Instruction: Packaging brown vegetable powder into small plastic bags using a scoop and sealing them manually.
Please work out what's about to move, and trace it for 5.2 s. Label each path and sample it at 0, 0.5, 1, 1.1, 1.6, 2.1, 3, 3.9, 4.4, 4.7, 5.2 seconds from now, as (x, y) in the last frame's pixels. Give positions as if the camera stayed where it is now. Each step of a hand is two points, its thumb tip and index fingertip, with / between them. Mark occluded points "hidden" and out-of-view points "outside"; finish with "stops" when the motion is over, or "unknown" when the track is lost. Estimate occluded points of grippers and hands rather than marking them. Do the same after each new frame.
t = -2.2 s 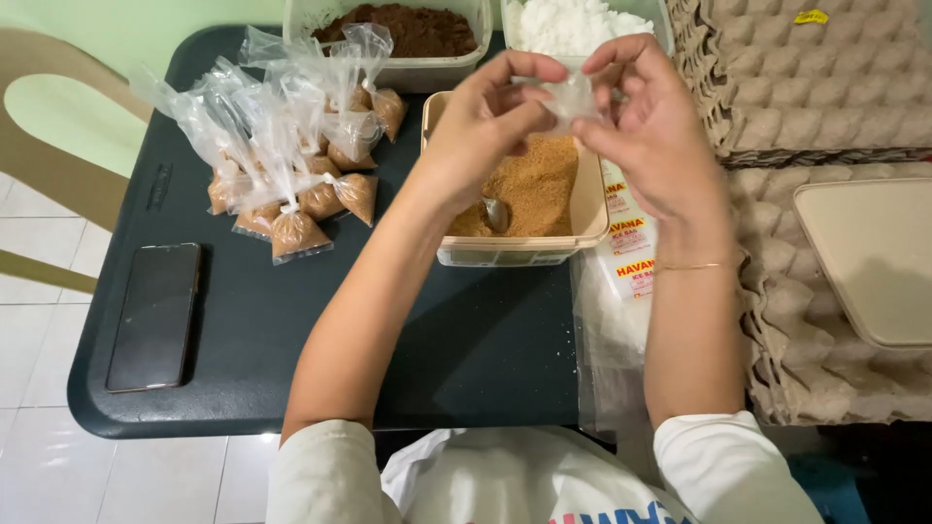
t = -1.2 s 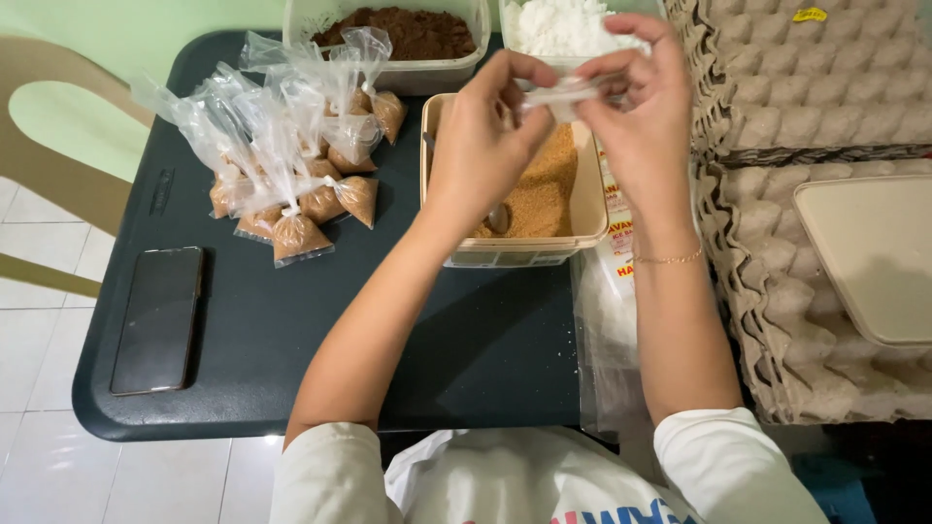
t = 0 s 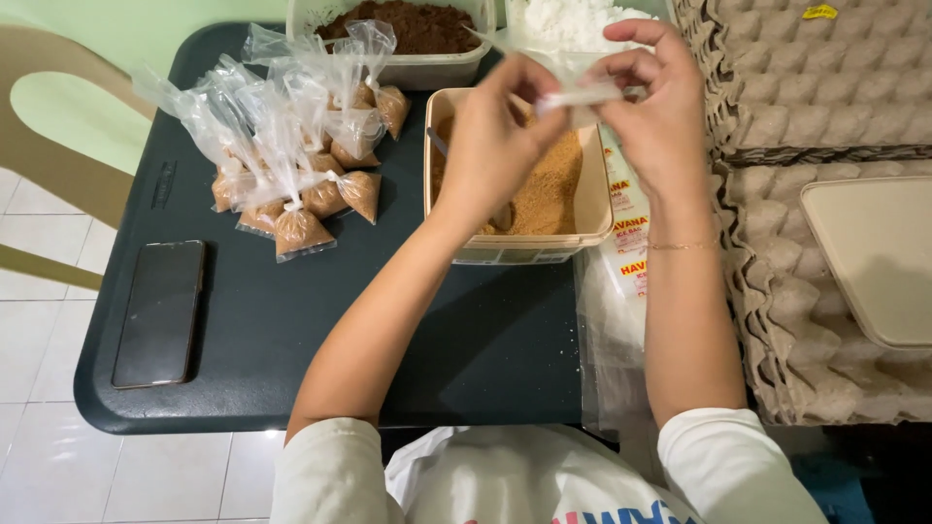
small clear plastic bag: (571, 87) (592, 87) (566, 86) (586, 82) (556, 82) (579, 110) (585, 113) (567, 133) (539, 138) (568, 134) (566, 133)
metal spoon: (441, 148) (441, 148) (441, 148) (441, 148) (468, 179) (483, 195) (510, 191) (509, 128) (515, 159) (518, 175) (517, 205)
left hand: (562, 109)/(555, 105) (596, 115)/(563, 120) (551, 99)/(544, 62) (580, 108)/(549, 78) (524, 105)/(546, 86) (454, 156)/(455, 160) (473, 186)/(507, 192) (444, 122)/(476, 119) (629, 100)/(608, 136) (479, 153)/(492, 164) (485, 189)/(504, 207)
right hand: (576, 89)/(605, 39) (601, 70)/(633, 33) (580, 102)/(610, 59) (615, 81)/(637, 42) (581, 104)/(559, 92) (606, 115)/(585, 103) (620, 117)/(595, 104) (572, 152)/(548, 127) (588, 121)/(598, 146) (604, 131)/(582, 106) (600, 131)/(582, 112)

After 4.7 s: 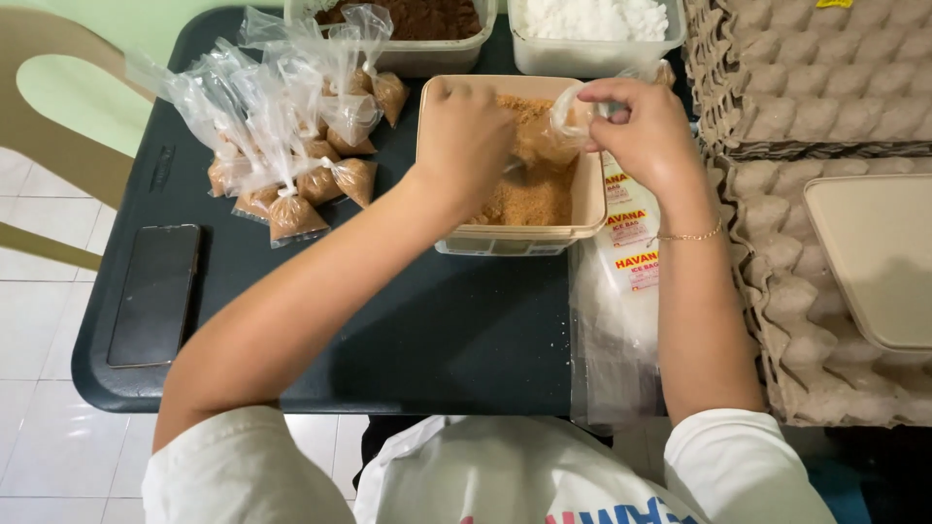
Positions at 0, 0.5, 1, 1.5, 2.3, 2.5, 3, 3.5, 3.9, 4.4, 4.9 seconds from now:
small clear plastic bag: (562, 125) (560, 124) (558, 136) (559, 137) (560, 139) (558, 140) (562, 131) (555, 165) (560, 154) (567, 141) (567, 140)
metal spoon: (511, 166) (511, 198) (497, 116) (501, 155) (505, 204) (506, 214) (505, 154) hidden hidden hidden (503, 176)
left hand: (472, 144)/(484, 155) (479, 180)/(499, 199) (424, 96)/(464, 113) (598, 91)/(598, 109) (468, 180)/(483, 187) (483, 198)/(500, 216) (441, 131)/(475, 153) (572, 101)/(569, 87) (629, 109)/(634, 112) (466, 169)/(478, 177) (453, 156)/(482, 173)
right hand: (599, 122)/(577, 96) (595, 122)/(577, 102) (586, 129)/(568, 111) (565, 128)/(553, 126) (602, 129)/(575, 108) (599, 130)/(574, 108) (595, 131)/(573, 109) (563, 123)/(563, 143) (598, 126)/(622, 133) (611, 126)/(586, 104) (604, 132)/(579, 107)

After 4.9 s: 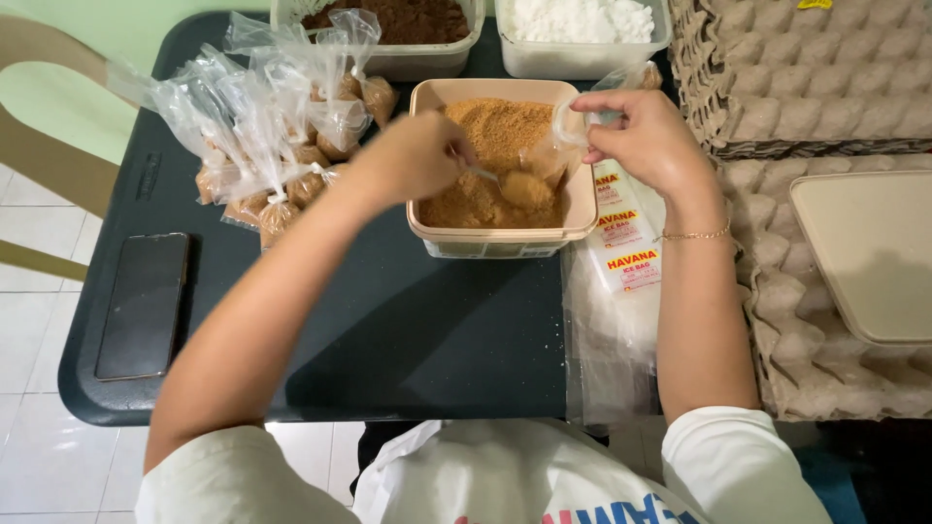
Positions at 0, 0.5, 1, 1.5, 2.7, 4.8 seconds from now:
small clear plastic bag: (558, 143) (543, 161) (558, 153) (556, 152) (557, 163) (576, 207)
metal spoon: (495, 179) (535, 118) (494, 160) (465, 190) (477, 202) (477, 202)
left hand: (445, 160)/(474, 177) (488, 75)/(499, 76) (496, 81)/(523, 108) (415, 164)/(434, 175) (606, 91)/(584, 93) (509, 44)/(513, 52)
right hand: (594, 135)/(570, 110) (571, 144)/(549, 122) (595, 142)/(572, 110) (601, 120)/(578, 103) (598, 116)/(601, 131) (527, 144)/(524, 191)

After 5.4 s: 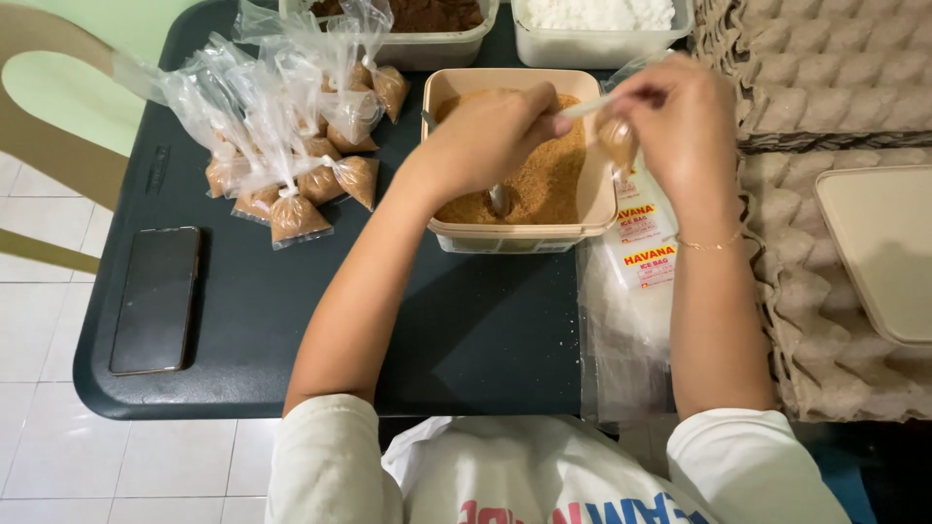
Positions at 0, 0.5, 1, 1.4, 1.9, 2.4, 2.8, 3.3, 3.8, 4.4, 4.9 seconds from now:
small clear plastic bag: (612, 131) (629, 177) (587, 106) (576, 108) (574, 120) (585, 99) (599, 106) (550, 127) (554, 149) (341, 167) (336, 211)
left hand: (565, 121)/(527, 130) (597, 159)/(603, 171) (606, 135)/(590, 90) (579, 87)/(570, 79) (570, 83)/(562, 74) (583, 79)/(573, 77) (586, 86)/(581, 83) (560, 59)/(561, 55) (563, 50)/(561, 43) (364, 133)/(358, 125) (345, 206)/(302, 167)
right hand: (607, 101)/(607, 100) (662, 141)/(657, 123) (595, 77)/(598, 57) (588, 80)/(585, 67) (585, 86)/(577, 82) (596, 69)/(596, 69) (602, 68)/(595, 74) (555, 114)/(542, 93) (556, 118)/(558, 118) (672, 81)/(670, 51) (662, 193)/(672, 184)

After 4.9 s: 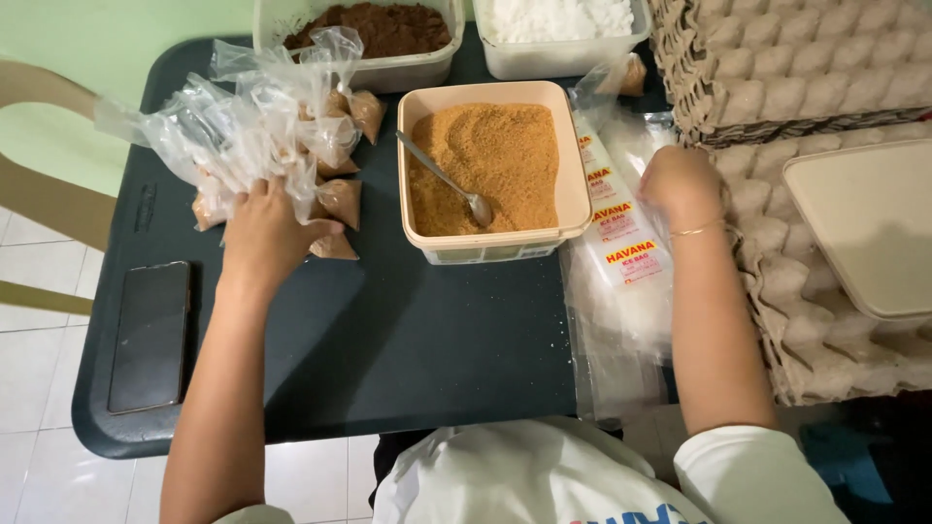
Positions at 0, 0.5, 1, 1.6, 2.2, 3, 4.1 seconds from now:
small clear plastic bag: (641, 160) (661, 137) (636, 89) (547, 83) (550, 86) (545, 81) (547, 73)
left hand: (332, 227)/(287, 193) (527, 140)/(456, 52) (581, 159)/(589, 163) (551, 75)/(549, 62) (555, 90)/(556, 50) (543, 105)/(553, 70) (547, 94)/(535, 92)
right hand: (643, 189)/(651, 180) (684, 82)/(681, 81) outside (574, 69)/(578, 67) (551, 84)/(583, 33) (569, 70)/(591, 13) (561, 81)/(569, 36)

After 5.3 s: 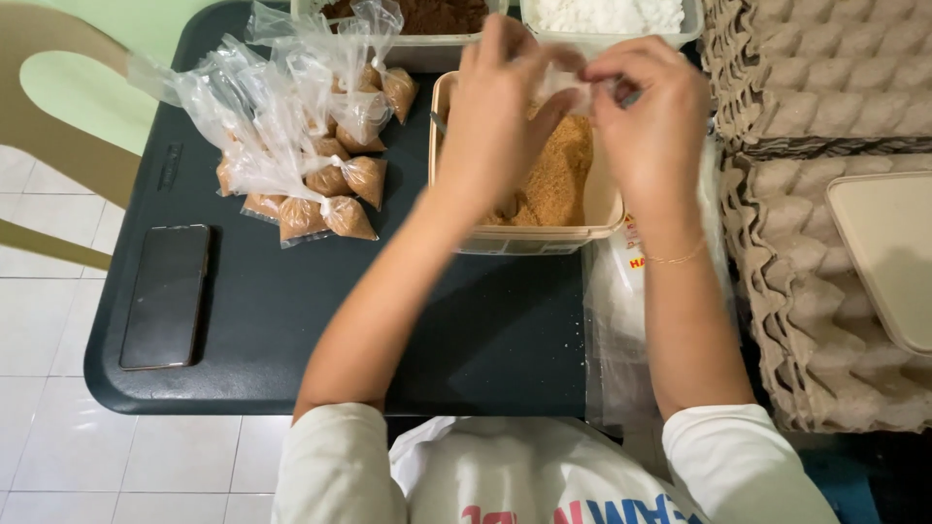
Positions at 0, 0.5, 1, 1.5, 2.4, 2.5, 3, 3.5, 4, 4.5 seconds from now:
metal spoon: hidden (485, 182) (520, 186) (534, 154) (505, 134) (500, 116) (508, 151) (514, 177) (519, 199) (517, 161)
small clear plastic bag: (565, 87) (584, 76) (577, 79) (578, 75) (564, 104) (564, 100) (566, 113) (567, 126) (585, 125) (586, 124)
left hand: (563, 93)/(552, 64) (450, 136)/(450, 147) (488, 170)/(503, 163) (481, 156)/(526, 159) (431, 118)/(481, 126) (433, 102)/(482, 107) (582, 125)/(588, 108) (533, 146)/(528, 111) (499, 186)/(511, 200) (456, 148)/(498, 160)
right hand: (596, 82)/(578, 76) (619, 78)/(605, 70) (608, 68)/(597, 63) (618, 80)/(598, 64) (584, 109)/(572, 96) (581, 114)/(567, 100) (568, 132)/(591, 136) (598, 123)/(578, 104) (616, 116)/(595, 93) (606, 114)/(590, 94)

